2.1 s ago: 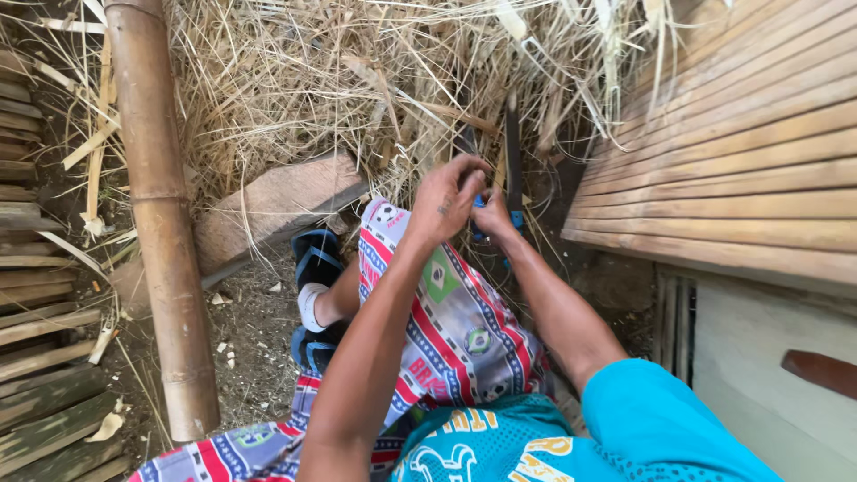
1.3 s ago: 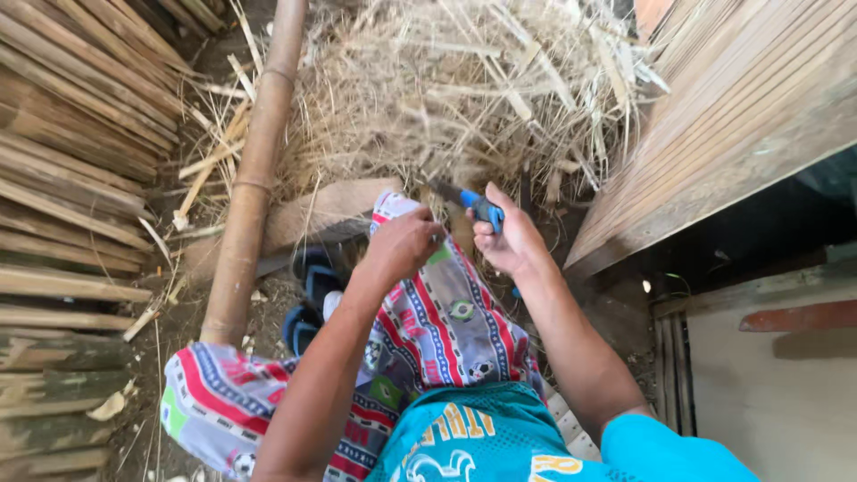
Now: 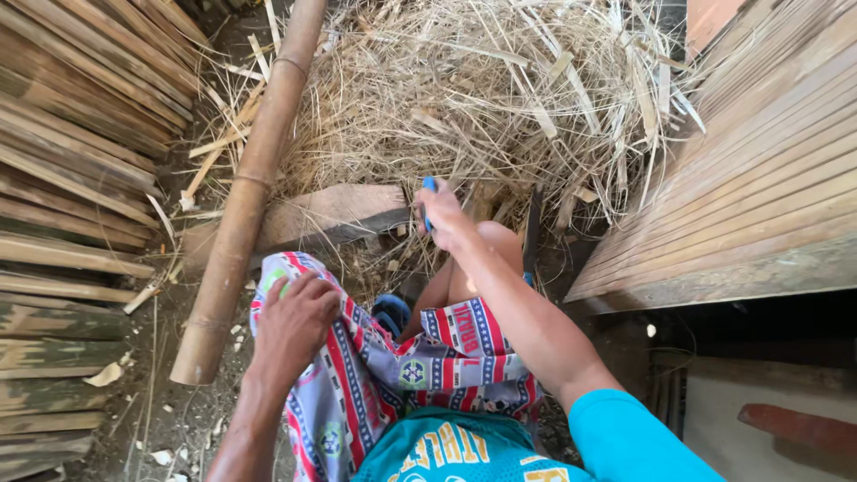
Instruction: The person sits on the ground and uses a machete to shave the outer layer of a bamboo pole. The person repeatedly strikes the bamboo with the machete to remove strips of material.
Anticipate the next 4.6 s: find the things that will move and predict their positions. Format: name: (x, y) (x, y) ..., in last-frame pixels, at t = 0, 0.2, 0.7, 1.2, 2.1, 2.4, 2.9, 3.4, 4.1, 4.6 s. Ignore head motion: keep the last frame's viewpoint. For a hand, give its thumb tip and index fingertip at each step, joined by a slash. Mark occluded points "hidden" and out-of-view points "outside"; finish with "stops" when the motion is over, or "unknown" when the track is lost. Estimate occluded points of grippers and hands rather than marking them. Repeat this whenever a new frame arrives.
machete with blue handle: (430, 163) (386, 161) (343, 172) (365, 223) (375, 212) (373, 211) (347, 211) (367, 203) (334, 262) (346, 247)
thick bamboo pole: (256, 181) (256, 181) (256, 181) (256, 181) (258, 220) (282, 204) (316, 199) (359, 208) (363, 212) (367, 216)
left hand: (337, 309)/(334, 299) (335, 305)/(327, 307) (302, 261)/(298, 242) (217, 255)/(215, 244) (261, 354)/(220, 322) (294, 322)/(255, 291) (311, 298)/(300, 256) (354, 290)/(352, 281) (361, 290)/(357, 275) (361, 290)/(358, 276)
right hand: (417, 196)/(422, 187) (395, 209)/(399, 179) (375, 229)/(372, 207) (392, 262)/(397, 256) (387, 246)/(397, 247) (380, 243)/(396, 247) (379, 247)/(389, 231) (406, 240)/(412, 227) (391, 272)/(391, 257) (398, 261)/(397, 253)

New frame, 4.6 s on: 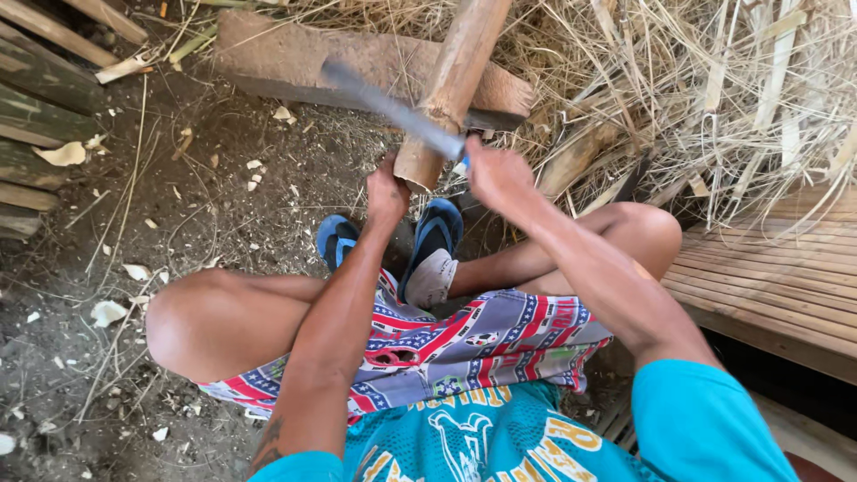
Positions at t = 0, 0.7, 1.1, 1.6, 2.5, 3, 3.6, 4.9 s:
machete with blue handle: (412, 122) (457, 79) (493, 70) (507, 73) (401, 172) (398, 178) (436, 111) (419, 168)
thick bamboo pole: (453, 88) (452, 99) (452, 94) (452, 94) (451, 98) (456, 102) stops
left hand: (399, 173)/(401, 155) (399, 181)/(402, 155) (400, 178)/(404, 151) (421, 183)/(424, 168) (412, 180)/(414, 163) (422, 182)/(425, 175) (420, 191)/(414, 164) (421, 185)/(415, 156)
right hand: (473, 170)/(473, 158) (508, 133)/(507, 127) (535, 127)/(535, 122) (526, 144)/(538, 130) (482, 154)/(486, 157) (470, 185)/(466, 175) (503, 145)/(502, 136) (489, 174)/(486, 169)

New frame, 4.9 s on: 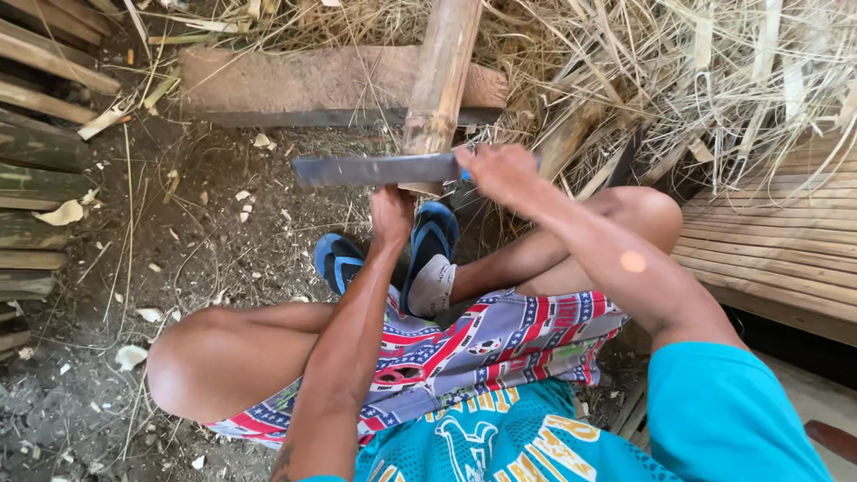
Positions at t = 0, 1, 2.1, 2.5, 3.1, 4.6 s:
machete with blue handle: (402, 169) (411, 113) (502, 42) (444, 74) (449, 77) (415, 91)
right hand: (474, 166)/(470, 161) (477, 158)/(475, 150) (521, 94)/(523, 85) (485, 127)/(489, 110) (505, 138)/(507, 131) (487, 132)/(486, 128)

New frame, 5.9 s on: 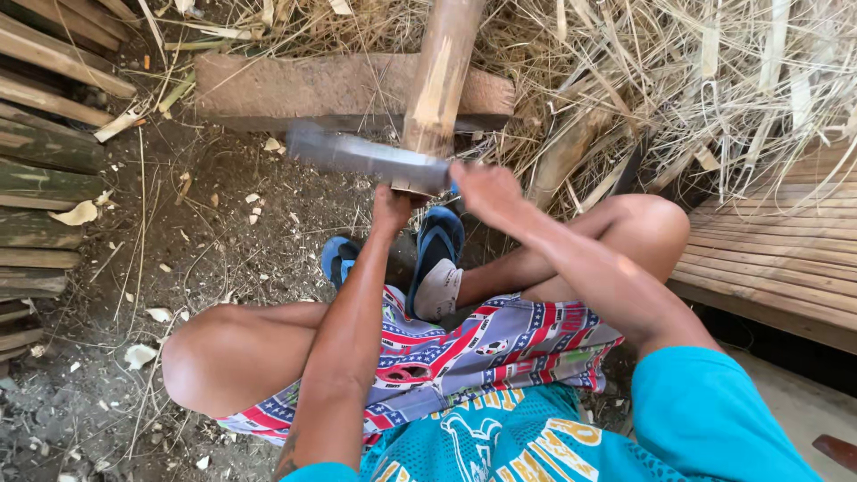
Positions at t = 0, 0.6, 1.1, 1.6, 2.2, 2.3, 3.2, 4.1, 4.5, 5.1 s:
machete with blue handle: (395, 162) (468, 71) (458, 87) (424, 119) (410, 153) (406, 157) (506, 55) (435, 94) (500, 66) (416, 141)
thick bamboo pole: (437, 96) (441, 98) (449, 100) (455, 100) (449, 98) (448, 97) (453, 100) (456, 97) (456, 99) (451, 104)
right hand: (473, 182)/(471, 180) (506, 128)/(507, 115) (510, 143)/(515, 124) (492, 164)/(488, 149) (487, 179)/(481, 167) (485, 165)/(479, 158) (542, 112)/(544, 99) (497, 146)/(495, 123) (542, 128)/(540, 119) (490, 161)/(484, 146)

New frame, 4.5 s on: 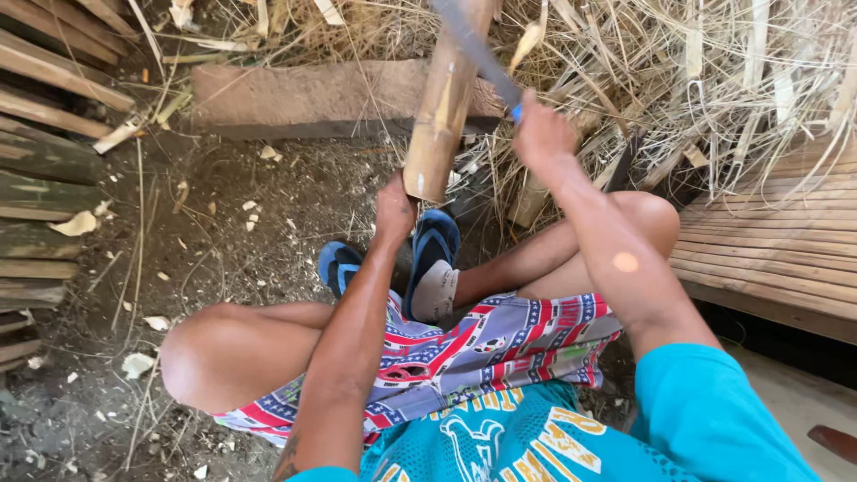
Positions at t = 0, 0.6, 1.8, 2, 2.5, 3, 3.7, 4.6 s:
machete with blue handle: (487, 64) (407, 141) (464, 86) (402, 160) (416, 127) (412, 143) (471, 81) (424, 122)
right hand: (532, 124)/(530, 116) (482, 159)/(475, 144) (509, 151)/(512, 139) (474, 185)/(471, 175) (482, 167)/(478, 159) (484, 172)/(480, 162) (527, 139)/(525, 127) (493, 165)/(491, 152)

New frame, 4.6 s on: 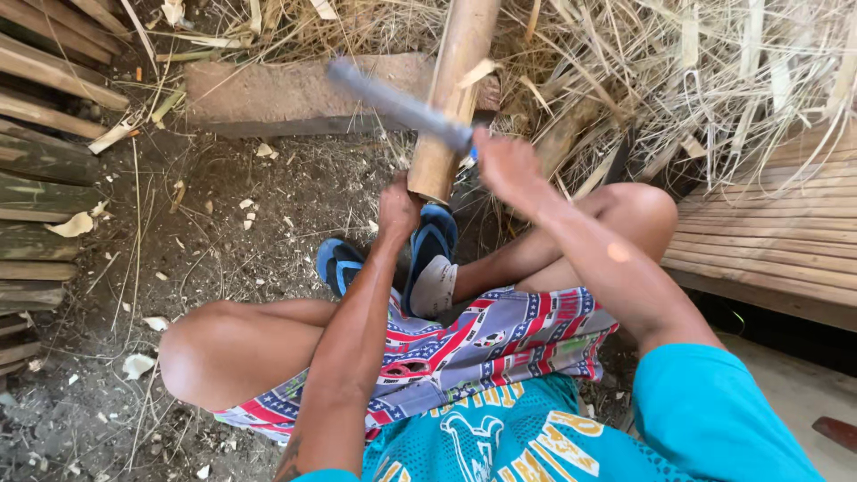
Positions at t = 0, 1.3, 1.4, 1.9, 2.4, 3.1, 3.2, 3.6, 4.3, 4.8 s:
machete with blue handle: (420, 115) (404, 171) (425, 113) (444, 100) (419, 139) (417, 164) (435, 118) (426, 131) (428, 115) (496, 51)
left hand: (416, 185)/(414, 177) (419, 184)/(417, 175) (414, 181)/(417, 171) (420, 186)/(419, 167) (425, 192)/(422, 181) (417, 180)/(421, 168) (419, 186)/(422, 176) (423, 188)/(425, 179) (420, 185)/(418, 168) (387, 154)/(391, 140)
right hand: (490, 158)/(488, 145) (481, 165)/(473, 159) (494, 141)/(491, 134) (505, 140)/(507, 143) (496, 154)/(490, 149) (491, 164)/(486, 158) (509, 139)/(502, 134) (495, 151)/(490, 133) (502, 154)/(500, 144) (516, 120)/(526, 109)

